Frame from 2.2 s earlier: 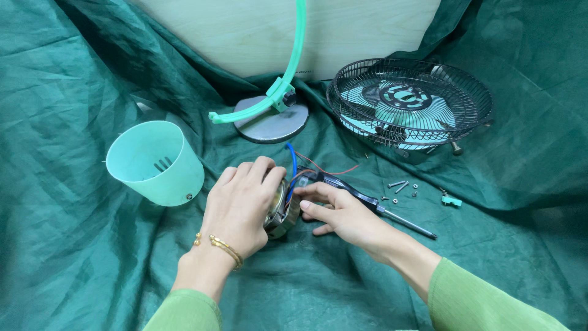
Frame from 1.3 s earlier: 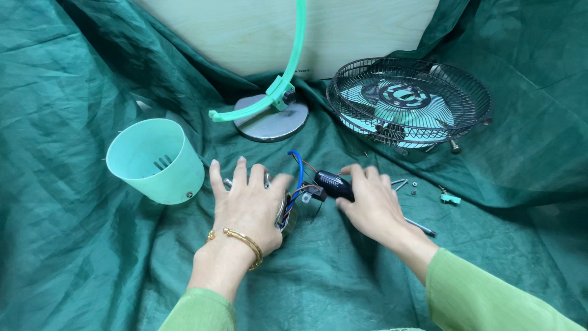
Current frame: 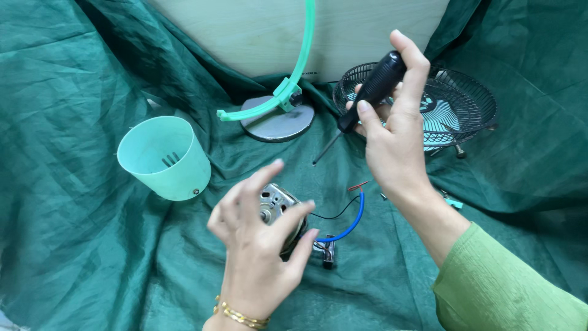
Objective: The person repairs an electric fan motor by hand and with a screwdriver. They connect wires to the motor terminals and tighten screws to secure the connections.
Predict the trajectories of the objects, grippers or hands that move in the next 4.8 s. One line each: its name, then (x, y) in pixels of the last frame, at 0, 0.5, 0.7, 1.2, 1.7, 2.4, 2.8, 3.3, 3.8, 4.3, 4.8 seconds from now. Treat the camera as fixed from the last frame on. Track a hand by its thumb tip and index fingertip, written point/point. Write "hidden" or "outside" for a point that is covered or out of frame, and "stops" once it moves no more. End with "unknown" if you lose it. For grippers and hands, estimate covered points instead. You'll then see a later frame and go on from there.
metal fan motor with wires: (274, 217) (283, 216) (286, 219) (288, 220) (286, 218) (290, 203) (295, 195) (297, 194) (300, 195) (291, 196) (288, 195)
black-handled screwdriver: (358, 109) (439, 135) (454, 153) (455, 154) (460, 157) (372, 132) (362, 126) (352, 126) (340, 128) (298, 163) (276, 160)
small metal nut: (313, 164) (373, 174) (379, 180) (376, 181) (372, 163) stops
left hand: (313, 239)/(310, 211) (303, 203)/(287, 179) (307, 203)/(293, 196) (306, 202)/(291, 196) (306, 203)/(290, 185) (312, 223)/(284, 168) (316, 215)/(292, 161) (319, 216)/(293, 162) (318, 222)/(299, 164) (308, 216)/(291, 164) (310, 211)/(283, 168)
right hand: (361, 99)/(398, 36) (446, 125)/(495, 82) (467, 143)/(519, 107) (471, 144)/(522, 112) (479, 142)/(524, 132) (373, 112)/(426, 58) (355, 112)/(410, 53) (344, 125)/(390, 54) (327, 113)/(358, 38) (324, 160)/(327, 141) (308, 181)/(308, 169)

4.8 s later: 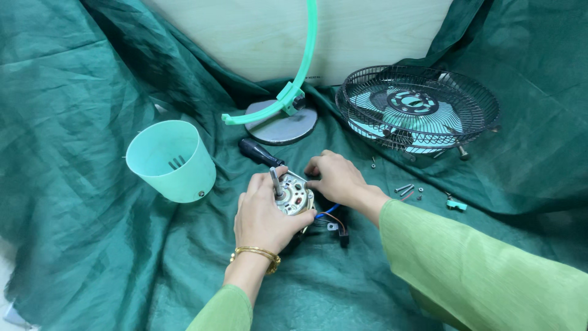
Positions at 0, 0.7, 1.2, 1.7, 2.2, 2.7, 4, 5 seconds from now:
metal fan motor with wires: (290, 199) (292, 188) (291, 189) (290, 189) (289, 189) (292, 189) (278, 192) (278, 192)
black-handled screwdriver: (278, 165) (302, 84) (362, 94) (333, 109) (329, 117) (325, 122) (314, 121) (317, 112)
left hand: (312, 214)/(285, 171) (307, 209)/(289, 164) (307, 213)/(287, 165) (305, 214)/(286, 165) (306, 213)/(285, 165) (304, 213)/(287, 165) (304, 109)/(305, 85) (336, 113)/(301, 91)
right hand: (310, 184)/(310, 173) (338, 139)/(323, 134) (322, 146)/(328, 133) (310, 165)/(315, 156) (310, 170)/(312, 161) (305, 177)/(315, 165) (313, 181)/(304, 171) (311, 56)/(315, 44)

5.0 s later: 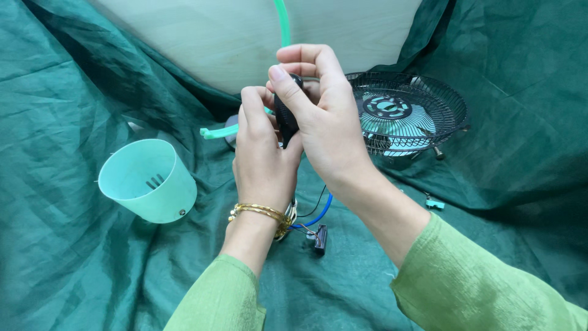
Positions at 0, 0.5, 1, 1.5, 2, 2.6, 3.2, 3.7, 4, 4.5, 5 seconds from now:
black-handled screwdriver: (288, 124) (279, 127) (293, 123) (296, 134) (294, 137) (292, 136) (287, 133) (291, 125) (293, 136) (287, 136) (290, 131)
left hand: (308, 123)/(272, 105) (296, 120)/(268, 109) (307, 124)/(285, 110) (317, 139)/(309, 115) (314, 146)/(308, 138) (312, 143)/(309, 153) (311, 141)/(307, 144) (316, 142)/(309, 139) (312, 147)/(303, 155) (309, 149)/(305, 144) (310, 147)/(303, 154)
right hand: (276, 72)/(280, 60) (261, 77)/(264, 73) (295, 63)/(273, 74) (302, 55)/(286, 70) (273, 59)/(278, 110) (268, 60)/(276, 104) (281, 49)/(267, 96) (299, 51)/(281, 89) (276, 71)/(277, 110) (280, 68)/(268, 108) (286, 55)/(268, 95)

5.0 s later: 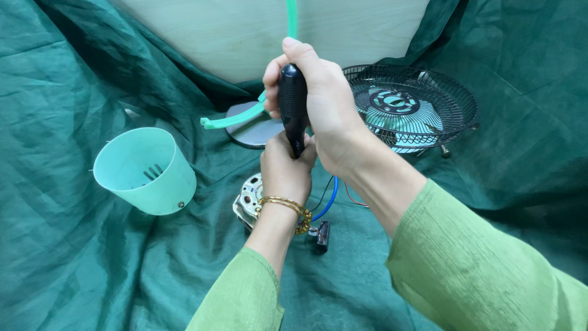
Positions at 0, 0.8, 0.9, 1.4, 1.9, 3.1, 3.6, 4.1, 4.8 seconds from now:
metal fan motor with wires: (255, 200) (255, 200) (255, 200) (255, 200) (255, 200) (258, 201) (259, 202) (258, 202) (250, 213)
black-handled screwdriver: (294, 124) (305, 128) (307, 129) (305, 135) (309, 131) (306, 136) (311, 135) (310, 136) (365, 99)
left hand: (313, 142)/(305, 148) (320, 149)/(309, 152) (322, 150)/(312, 151) (320, 149)/(314, 150) (317, 154)/(312, 147) (302, 192)/(306, 172) (304, 193)/(305, 176) (300, 195)/(305, 175) (289, 197)/(280, 181)
right hand: (293, 42)/(273, 85) (312, 40)/(278, 87) (313, 39)/(285, 86) (280, 81)/(284, 87) (277, 97)/(307, 83) (315, 83)/(304, 63) (325, 72)/(309, 75) (318, 81)/(299, 63) (344, 93)/(394, 35)

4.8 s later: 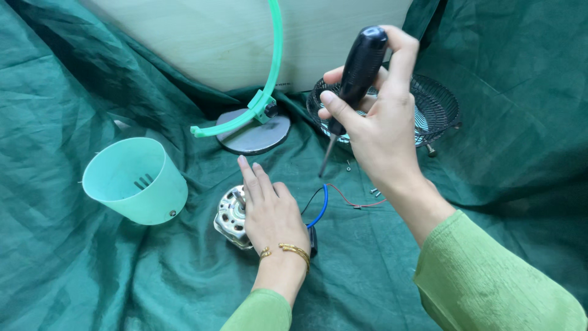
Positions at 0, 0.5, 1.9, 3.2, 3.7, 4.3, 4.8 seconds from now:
metal fan motor with wires: (240, 217) (234, 216) (234, 223) (262, 203) (259, 210) (260, 207) (258, 205)
black-handled screwdriver: (347, 103) (323, 189) (328, 204) (307, 191) stops
left hand: (279, 200)/(270, 185) (284, 230)/(265, 196) (263, 230)/(253, 198) (283, 215)/(262, 175) (286, 232)/(261, 184) (287, 229)/(266, 183) (286, 224)/(262, 179)
right hand: (328, 97)/(374, 41) (307, 189)/(319, 153) (315, 208)/(325, 185) (297, 177)/(287, 150) (279, 226)/(260, 197) (277, 237)/(272, 208) (284, 232)/(274, 202)

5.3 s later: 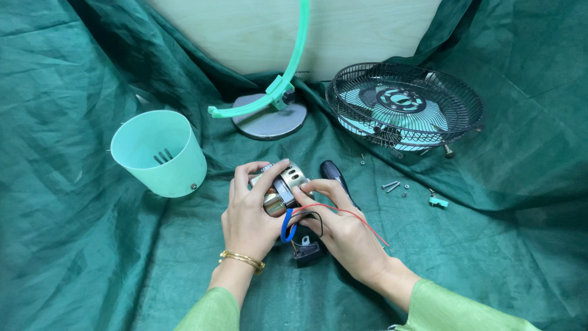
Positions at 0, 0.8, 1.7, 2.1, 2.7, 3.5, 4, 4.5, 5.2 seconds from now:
right hand: (303, 225)/(293, 190) (301, 220)/(289, 185) (305, 223)/(299, 199) (305, 222)/(293, 188) (328, 229)/(297, 192) (331, 230)/(298, 194) (331, 232)/(298, 195) (326, 228)/(299, 198) (331, 232)/(298, 194)

